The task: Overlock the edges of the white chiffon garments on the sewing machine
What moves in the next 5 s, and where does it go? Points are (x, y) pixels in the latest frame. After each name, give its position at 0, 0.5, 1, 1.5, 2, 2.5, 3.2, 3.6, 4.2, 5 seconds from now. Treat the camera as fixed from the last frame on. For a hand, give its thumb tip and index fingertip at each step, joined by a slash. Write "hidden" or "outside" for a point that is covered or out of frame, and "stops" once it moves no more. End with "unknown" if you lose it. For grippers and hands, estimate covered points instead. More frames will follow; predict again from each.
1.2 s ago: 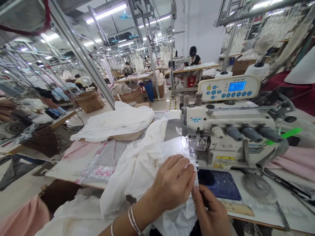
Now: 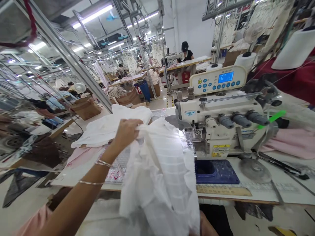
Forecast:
white chiffon garment: (160, 174) (157, 161) (156, 158) (156, 158) (155, 158) (152, 156) (160, 166) (160, 166) (157, 159) (156, 157)
left hand: (141, 131)/(145, 129) (181, 159)/(191, 151) (186, 153)/(191, 149) (185, 153)/(190, 151) (188, 161)/(191, 158) (188, 159)/(192, 155) (156, 162)/(155, 158) (125, 109)/(124, 109) (193, 164)/(195, 156) (186, 158)/(192, 153)
right hand: (178, 215)/(177, 204) (199, 186)/(196, 180) (194, 181)/(195, 194) (194, 183)/(194, 191) (193, 186)/(193, 193) (194, 181)/(193, 183) (178, 175)/(177, 165) unknown

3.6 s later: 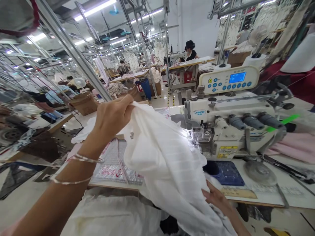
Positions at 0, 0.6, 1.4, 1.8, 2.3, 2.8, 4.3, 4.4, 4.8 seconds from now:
white chiffon garment: (165, 164) (162, 157) (161, 155) (161, 156) (159, 154) (160, 154) (144, 167) (146, 168) (151, 157)
left hand: (131, 105)/(130, 104) (201, 164)/(203, 156) (192, 157)/(198, 152) (192, 154)/(199, 152) (191, 158)/(198, 154) (187, 153)/(196, 151) (183, 182)/(192, 176) (191, 170)/(199, 161) (193, 162)/(198, 157)

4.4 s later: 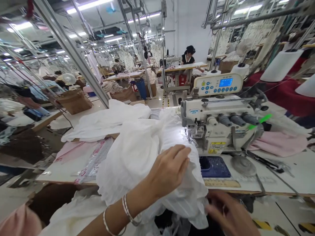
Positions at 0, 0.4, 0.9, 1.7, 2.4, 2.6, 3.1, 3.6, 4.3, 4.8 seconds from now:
white chiffon garment: (145, 161) (149, 153) (149, 150) (149, 150) (148, 151) (149, 150) (149, 150) (149, 150) (148, 149) (148, 146)
left hand: (186, 161)/(193, 153) (188, 156)/(193, 151) (192, 153)/(193, 149) (184, 151)/(191, 147) (187, 152)/(193, 150) (182, 145)/(190, 145) (183, 143)/(189, 142) (182, 144)/(190, 143) (185, 146)/(191, 143) (187, 151)/(192, 148)
right hand: (210, 190)/(208, 188) (191, 172)/(191, 183) (193, 171)/(192, 178) (191, 171)/(189, 175) (191, 169)/(190, 177) (191, 166)/(190, 173) (192, 166)/(192, 176) (192, 164)/(192, 173) (193, 162)/(191, 170) (195, 161)/(195, 175)

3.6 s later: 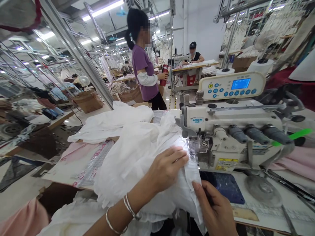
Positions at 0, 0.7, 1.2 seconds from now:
left hand: (182, 160)/(191, 159) (185, 163)/(193, 160) (187, 170)/(193, 166)

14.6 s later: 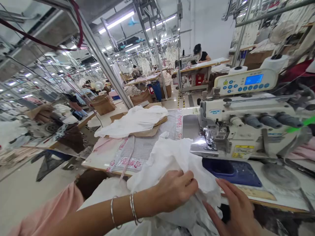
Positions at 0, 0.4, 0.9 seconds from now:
white chiffon garment: (172, 167) (176, 171) (178, 172)
left hand: (193, 188)/(190, 189) (160, 165)/(162, 170) (157, 162)/(160, 165)
right hand: (209, 202)/(216, 184) (212, 190)/(208, 184) (211, 192)/(208, 186)

